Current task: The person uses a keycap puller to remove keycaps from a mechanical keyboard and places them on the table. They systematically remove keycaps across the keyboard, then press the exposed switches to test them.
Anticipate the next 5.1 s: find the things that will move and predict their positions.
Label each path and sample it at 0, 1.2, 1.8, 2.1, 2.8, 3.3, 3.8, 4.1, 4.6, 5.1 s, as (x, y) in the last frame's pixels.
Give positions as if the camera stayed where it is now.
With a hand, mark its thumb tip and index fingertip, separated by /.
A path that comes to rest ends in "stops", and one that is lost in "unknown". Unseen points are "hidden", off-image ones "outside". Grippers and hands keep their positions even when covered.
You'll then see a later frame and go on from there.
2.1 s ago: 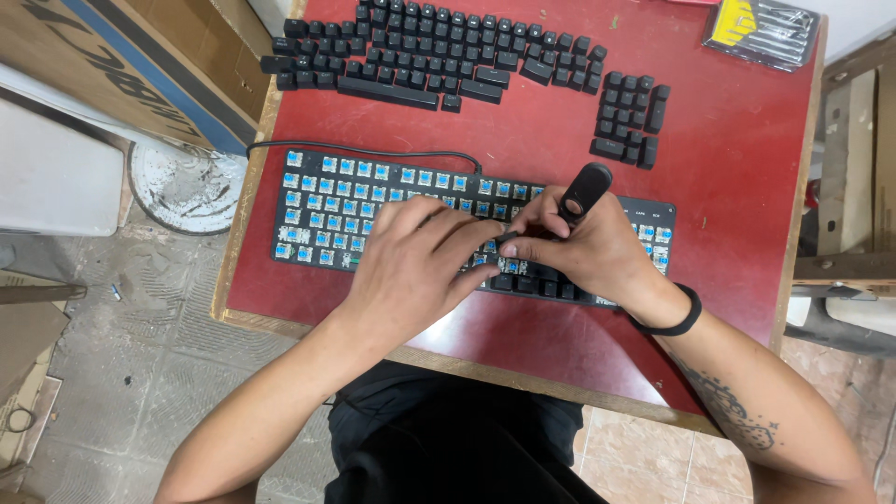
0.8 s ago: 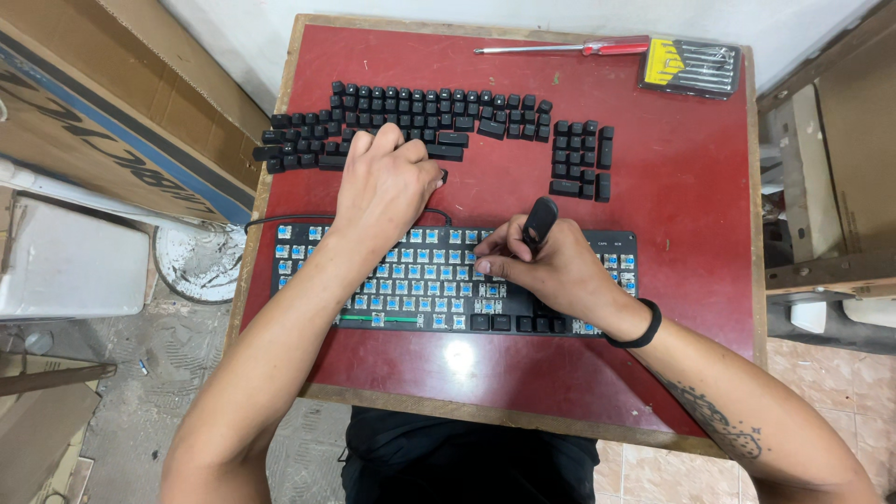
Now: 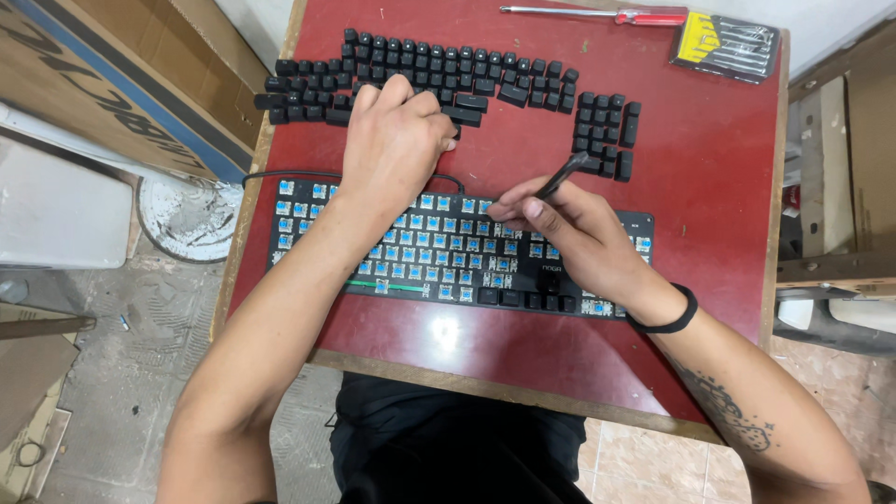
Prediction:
black keycap puller: (557, 179) (495, 307) (530, 265) (548, 242) (548, 246) (559, 260) (581, 259) (607, 224) (605, 212) (603, 215)
black keycap: (489, 295) hidden (486, 296) (488, 287) (491, 278) (486, 277) (479, 269) (478, 229) (476, 175) (475, 132)
left hand: (449, 130)/(444, 136) (461, 295)/(456, 306) (462, 298)/(460, 303) (478, 301)/(470, 278) (497, 295)/(493, 262) (494, 293)/(484, 266) (488, 289)/(481, 254) (468, 244)/(469, 225) (474, 156)/(474, 154) (470, 138)/(466, 134)
right hand: (528, 204)/(502, 203) (492, 300)/(476, 302) (504, 279)/(489, 286) (509, 269)/(498, 273) (511, 266)/(503, 260) (509, 267)/(500, 263) (523, 264)/(522, 257) (551, 230)/(552, 219) (551, 216)/(551, 207) (545, 220)/(545, 212)

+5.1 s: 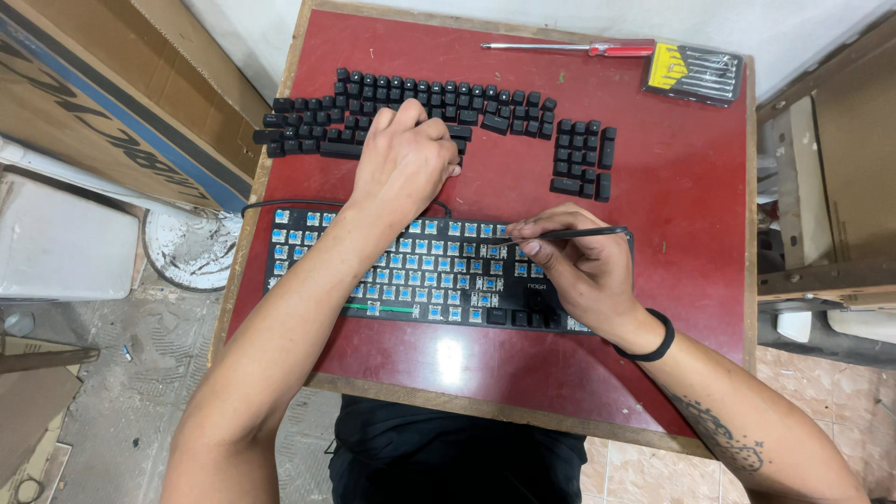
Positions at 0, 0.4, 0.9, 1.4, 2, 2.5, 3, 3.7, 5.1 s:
black keycap puller: (574, 234) (570, 206) (530, 282) (502, 312) (513, 305) (540, 285) (557, 259) (571, 241) (559, 255)
black keycap: (497, 316) (497, 316) (497, 316) (497, 316) (488, 316) (497, 308) (497, 296) (498, 292) (511, 289)
left hand: (453, 166)/(449, 162) (462, 164)/(450, 163) (477, 319)/(470, 312) (473, 318)/(468, 318) (475, 319)/(467, 316) (473, 319)/(468, 316) (487, 309)/(485, 292) (498, 303)/(495, 283) (494, 290)/(484, 292)
right hand: (520, 240)/(520, 233) (527, 248)/(530, 225) (516, 300)/(512, 282) (495, 316)/(477, 312) (504, 308)/(484, 310) (522, 293)/(506, 293) (535, 274)/(523, 267) (550, 262)/(538, 249) (498, 306)/(502, 281)

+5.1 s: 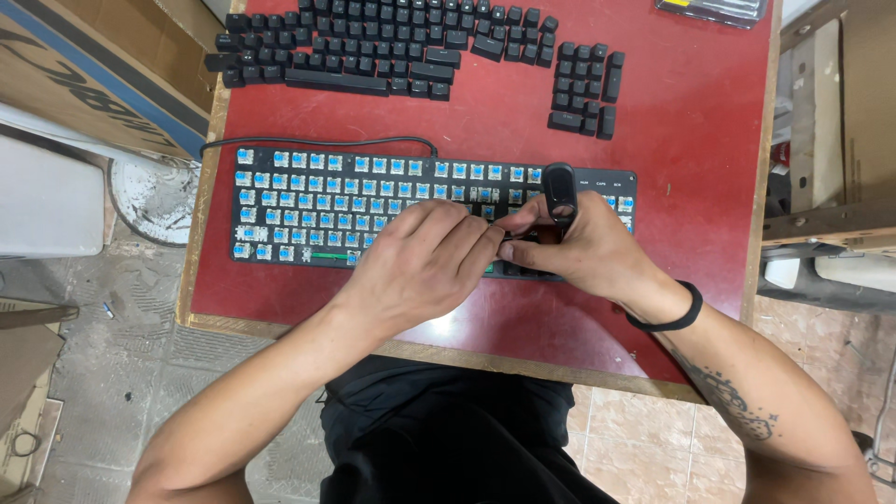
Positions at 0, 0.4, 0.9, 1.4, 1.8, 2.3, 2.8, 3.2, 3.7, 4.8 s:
black keycap puller: (560, 196) (584, 183) (594, 177) (588, 181) (588, 181) (576, 201) (580, 187) (569, 190) (576, 186) (574, 201)
black keycap: (507, 235) (513, 226) (527, 210) (522, 215) (520, 212) (508, 215) (482, 135) (470, 102) (465, 94) (461, 93)
blue keyboard switch: hidden (476, 250) (481, 258) (485, 265) (485, 266) (486, 266) (486, 266) (486, 266) (486, 266) hidden
left hand: (490, 234)/(478, 237) (478, 246)/(464, 240) (489, 269)/(482, 270) (485, 267)/(474, 264) (486, 257)/(467, 269) (493, 236)/(492, 214) (473, 138)/(469, 141) (463, 103)/(457, 101) (457, 93)/(449, 94) (516, 277)/(507, 259)
right hand: (493, 253)/(497, 226) (514, 236)/(513, 212) (518, 226)/(517, 196) (521, 231)/(519, 202) (514, 228)/(515, 199) (509, 233)/(512, 201) (522, 210)/(523, 168) (523, 210)/(524, 179) (530, 199)/(529, 173) (541, 231)/(575, 219)

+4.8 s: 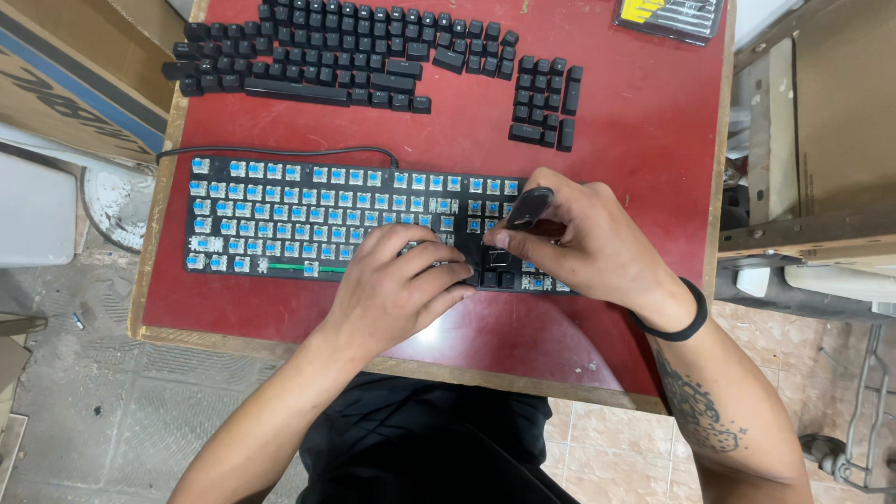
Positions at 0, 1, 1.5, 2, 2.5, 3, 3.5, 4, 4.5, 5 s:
black keycap puller: (526, 211) (556, 234) (603, 214) (591, 186) (549, 207) (584, 184) (582, 179) stops
black keycap: (497, 259) (481, 258) (503, 249) (513, 230) hidden hidden hidden hidden hidden hidden
left hand: (476, 287)/(467, 269) (467, 283)/(462, 266) (497, 260)/(496, 234) (500, 238)/(513, 230) (528, 243)/(528, 255) (478, 255)/(494, 244) (483, 261)/(484, 258) (488, 258)/(484, 257) (489, 260)/(484, 257) (487, 258)/(482, 235)
right hand: (495, 241)/(527, 229) (514, 247)/(504, 245) (550, 232)/(548, 225) (565, 220)/(555, 205) (513, 265)/(526, 234) (541, 222)/(539, 206) (540, 218)/(540, 197) stops

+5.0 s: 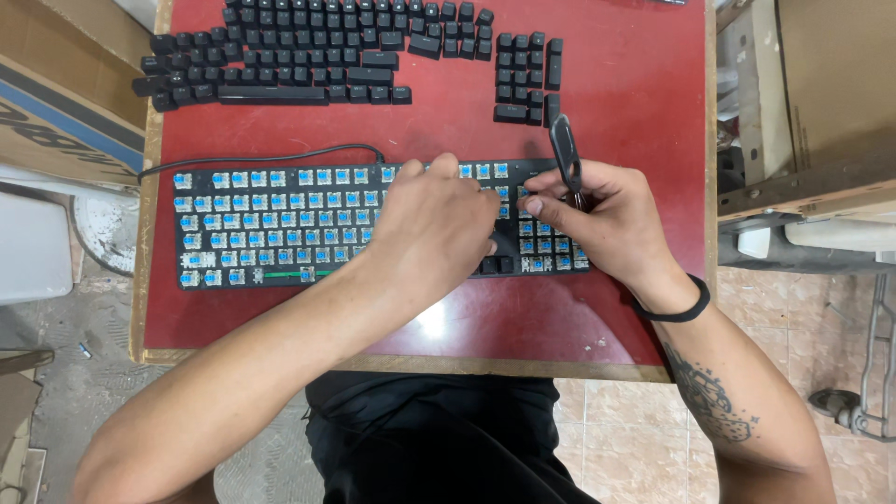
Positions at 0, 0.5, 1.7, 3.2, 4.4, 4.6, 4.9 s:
black keycap puller: (566, 158) (537, 176) (635, 164) (491, 248) (575, 228) (575, 202) (560, 199)
black keycap: hidden (532, 206) (465, 82) (464, 74) stops
black keycap: (471, 267) (471, 267) (471, 267) (471, 267) (465, 234) (466, 240) (477, 236)
left hand: (483, 246)/(476, 223) (524, 215)/(518, 207) (459, 86)/(456, 88) (442, 273)/(437, 264) (461, 250)/(452, 233) (458, 242)/(451, 234) (476, 232)/(472, 227)
right hand: (528, 203)/(527, 179) (508, 228)/(530, 163) (589, 210)/(600, 158) (474, 261)/(464, 252) (522, 235)/(515, 232) (559, 224)/(541, 238) (483, 240)/(543, 243)

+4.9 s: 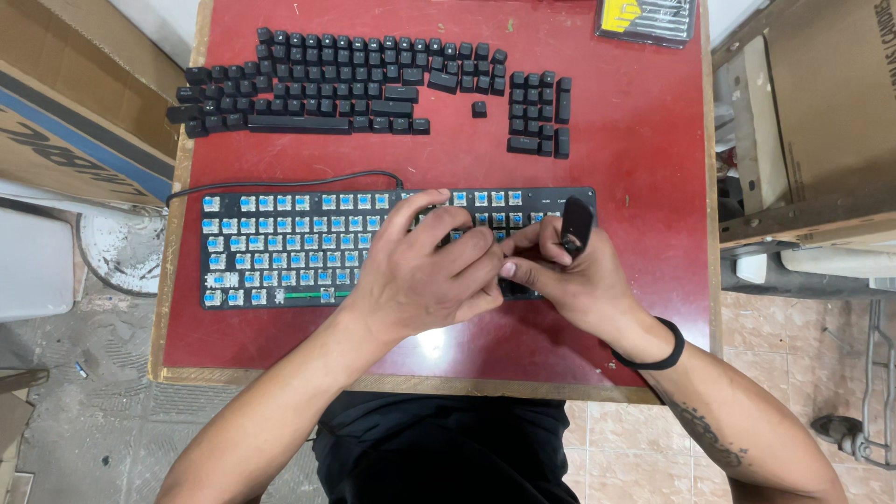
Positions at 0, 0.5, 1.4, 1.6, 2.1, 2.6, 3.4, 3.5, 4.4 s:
black keycap puller: (574, 228) (591, 218) (625, 215) (621, 214) (617, 211) (595, 233) (615, 221) (612, 219) (632, 212)
black keycap: (493, 262) (511, 256) (535, 260) (534, 257) (532, 253) (522, 254) (520, 244) (517, 243) (466, 133)
blue keyboard switch: (483, 270) (504, 270) hidden hidden (476, 290) hidden hidden hidden (491, 288)
left hand: (496, 258)/(492, 254) (503, 256)/(498, 253) (479, 291)/(475, 292) (485, 286)/(480, 291) (486, 289)/(478, 287) (494, 267)/(498, 232) (525, 244)/(526, 232) (522, 240)/(520, 232) (454, 138)/(455, 134)
right hand: (499, 266)/(558, 269) (507, 266)/(569, 265) (534, 267)/(601, 261) (532, 264)/(600, 259) (531, 259)/(597, 257) (518, 266)/(589, 266) (527, 255)/(586, 257) (528, 251)/(587, 256) (548, 225)/(610, 247)

